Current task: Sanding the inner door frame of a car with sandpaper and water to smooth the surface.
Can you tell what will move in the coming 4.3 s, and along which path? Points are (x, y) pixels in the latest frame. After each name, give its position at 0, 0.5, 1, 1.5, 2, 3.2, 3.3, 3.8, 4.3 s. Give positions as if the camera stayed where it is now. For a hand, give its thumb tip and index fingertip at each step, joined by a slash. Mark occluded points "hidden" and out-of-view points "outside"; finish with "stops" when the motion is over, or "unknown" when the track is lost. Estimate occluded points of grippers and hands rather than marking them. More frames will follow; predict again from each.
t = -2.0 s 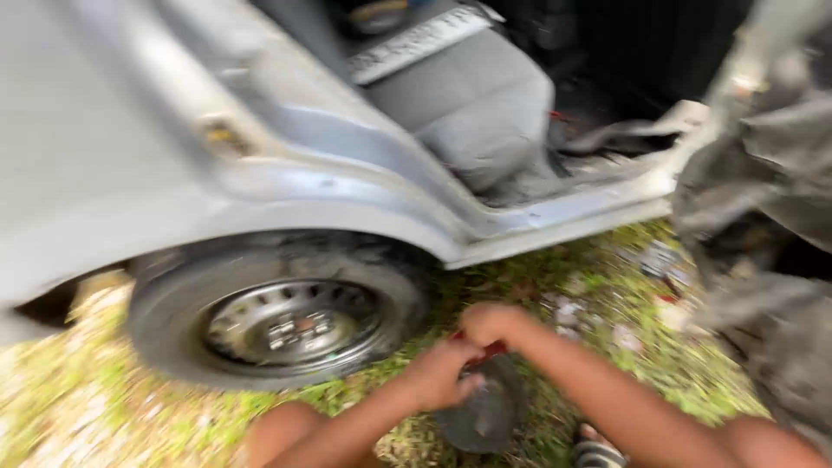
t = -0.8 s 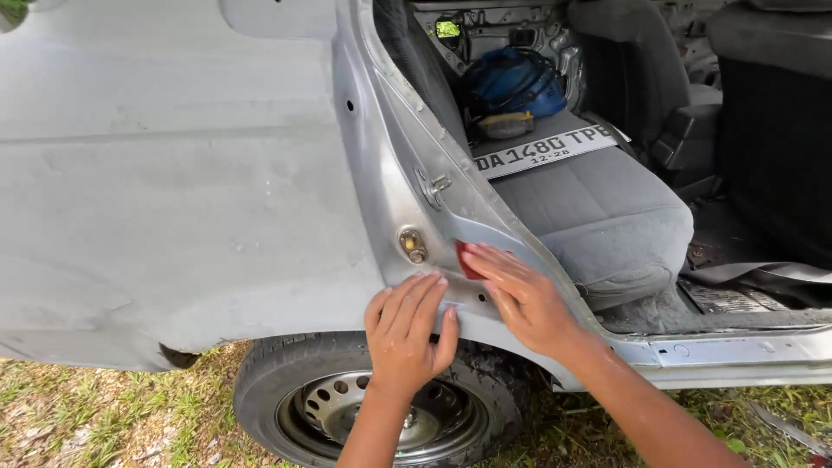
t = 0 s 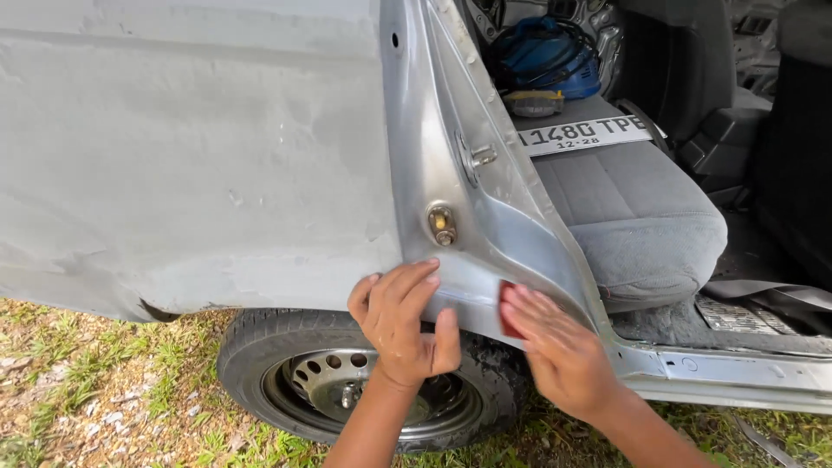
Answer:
red folded sandpaper: (514, 309) (495, 306) (439, 305) (470, 312) (504, 323) (419, 298) (454, 309) (448, 301) (434, 308)
left hand: (443, 309)/(439, 287) (449, 333)/(438, 287) (433, 354)/(412, 279) (405, 367)/(365, 284) (400, 359)/(366, 288) (336, 358)/(310, 290) (325, 355)/(297, 289) (340, 350)/(310, 287) (351, 352)/(313, 292)
right hand: (524, 340)/(510, 309) (517, 338)/(498, 310) (472, 331)/(450, 305) (485, 340)/(460, 318) (516, 342)/(489, 321) (452, 322)/(432, 303) (471, 329)/(450, 309) (469, 320)/(446, 304) (456, 326)/(439, 305)

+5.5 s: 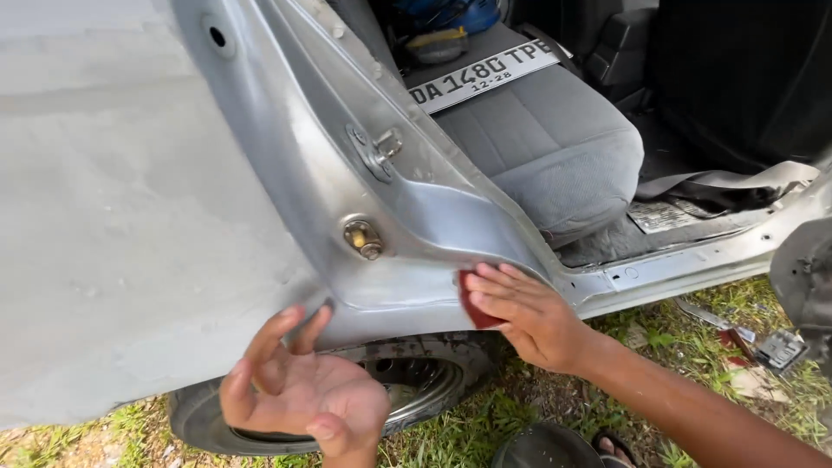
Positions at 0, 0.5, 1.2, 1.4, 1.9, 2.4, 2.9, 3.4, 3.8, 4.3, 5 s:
red folded sandpaper: (480, 300) (512, 309) (493, 308) (461, 300) (406, 291) (458, 310) (491, 299) (500, 317) (543, 327) (542, 332) (575, 334)
left hand: (313, 412)/(236, 370) (333, 403)/(257, 362) (372, 383)/(335, 363) (400, 371)/(354, 333) (507, 385)/(480, 335) (466, 308)/(425, 273) (489, 295)/(442, 267) (503, 322)/(447, 282) (569, 323)/(522, 284) (587, 322)/(527, 286) (581, 330)/(523, 286)
right hand: (470, 331)/(448, 315) (494, 332)/(489, 303) (485, 319)/(480, 308) (476, 319)/(464, 298) (452, 351)/(424, 295) (523, 408)/(479, 304) (552, 389)/(504, 300) (554, 402)/(517, 312) (550, 400)/(552, 316) (544, 359)/(550, 322) (565, 365)/(556, 332)

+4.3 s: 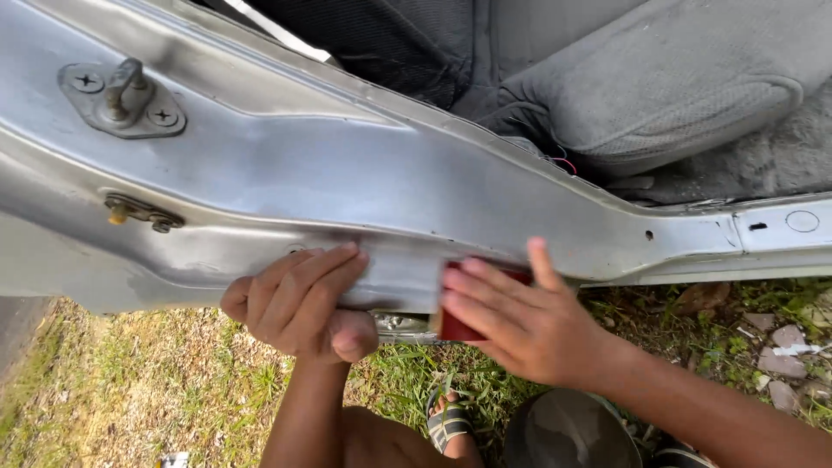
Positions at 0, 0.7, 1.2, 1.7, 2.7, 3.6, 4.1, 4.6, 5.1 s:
red folded sandpaper: (468, 303) (513, 314) (510, 332) (487, 314) (516, 312) (366, 285) (402, 292) (460, 294) (619, 309)
left hand: (345, 345)/(363, 260) (332, 355)/(358, 259) (346, 347)/(349, 251) (327, 368)/(308, 262) (285, 380)/(252, 256) (258, 404)/(187, 274) (253, 315)/(174, 291) (257, 305)/(276, 289) (259, 341)/(276, 245)
right hand: (476, 334)/(466, 295) (488, 351)/(474, 310) (503, 346)/(487, 317) (486, 331)/(468, 311) (504, 332)/(492, 309) (395, 323)/(359, 285) (415, 326)/(401, 286) (484, 332)/(465, 290) (630, 325)/(610, 299)

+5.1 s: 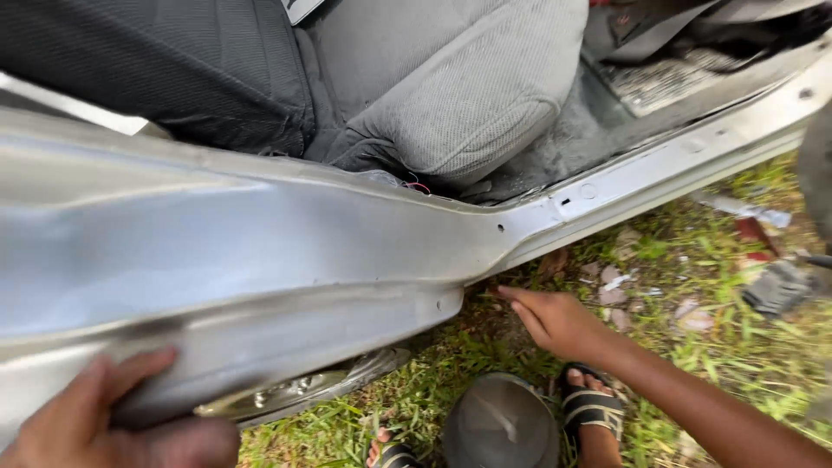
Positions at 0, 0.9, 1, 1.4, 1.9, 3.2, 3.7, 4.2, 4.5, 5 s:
red folded sandpaper: (502, 294) (362, 351) (423, 336) (444, 318) (418, 327) (459, 335) (460, 341) (445, 331) (447, 330) (465, 309)
left hand: outside/(132, 350) outside/(104, 463) outside/(127, 439) (203, 463)/(160, 373) (416, 393)/(410, 366) (421, 396)/(416, 370) (427, 398)/(423, 365) (427, 403)/(419, 363) (424, 410)/(419, 367) (436, 391)/(432, 354)
right hand: (514, 304)/(492, 287) (379, 371)/(339, 348) (416, 347)/(395, 326) (439, 325)/(423, 310) (437, 342)/(418, 333) (460, 330)/(451, 322) (461, 339)/(450, 325) (453, 339)/(444, 322) (452, 343)/(443, 330) (479, 326)/(468, 306)

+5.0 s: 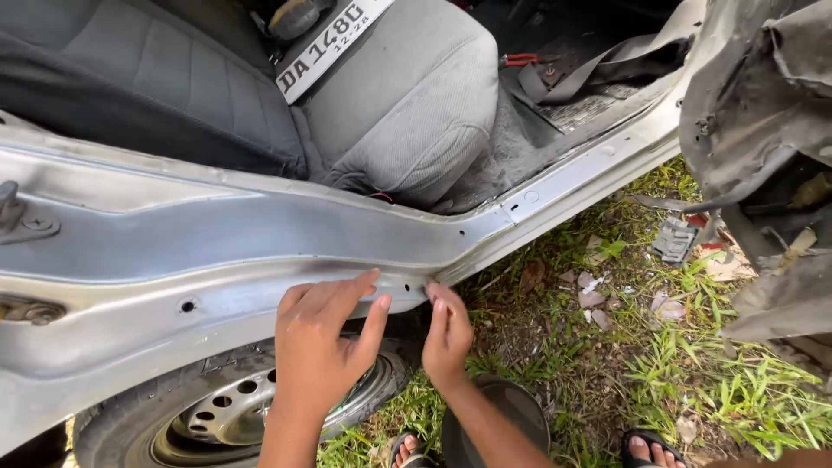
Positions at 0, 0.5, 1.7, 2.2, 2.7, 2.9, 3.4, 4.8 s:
red folded sandpaper: (430, 286) (435, 281) (449, 277) (355, 239) (299, 234) (406, 255) (389, 252) (284, 247)
left hand: (383, 298)/(381, 277) (385, 287)/(384, 267) (320, 306)/(321, 285) (179, 318)/(183, 303) (127, 320)/(116, 301) (122, 332)/(115, 307) (106, 351)/(85, 324) (5, 393)/outside
right hand: (442, 298)/(433, 284) (448, 292)/(439, 314) (440, 283)/(438, 268) (332, 261)/(368, 242) (286, 266)/(335, 243) (375, 252)/(391, 243) (351, 252)/(378, 236) (250, 263)/(274, 243)

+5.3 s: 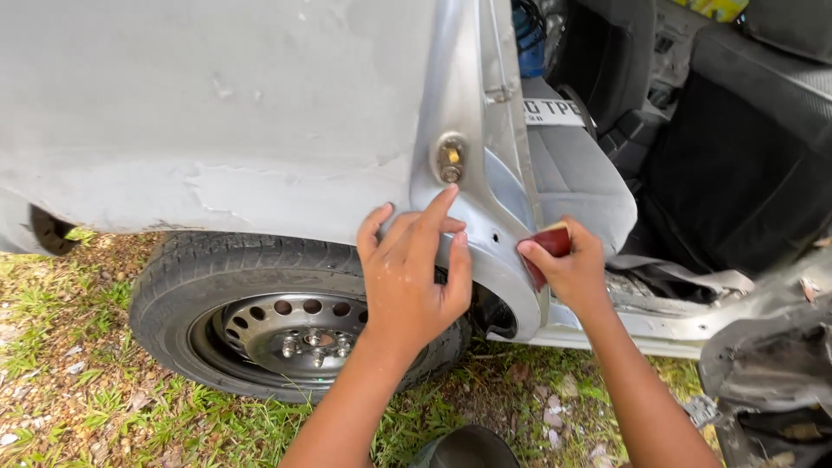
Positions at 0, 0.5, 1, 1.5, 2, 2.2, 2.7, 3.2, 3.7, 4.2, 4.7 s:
red folded sandpaper: (546, 248) (541, 236) (535, 222) (512, 200) (510, 194) (526, 218) (542, 235) (548, 231) (546, 231) (555, 240) (524, 203)
right hand: (509, 238)/(532, 234) (502, 230)/(543, 215) (494, 221)/(542, 212) (477, 210)/(527, 197) (470, 203)/(521, 191) (480, 217)/(523, 210) (497, 226)/(533, 219) (496, 226)/(533, 214) (498, 224)/(531, 222) (507, 236)/(537, 240) (481, 198)/(513, 207)

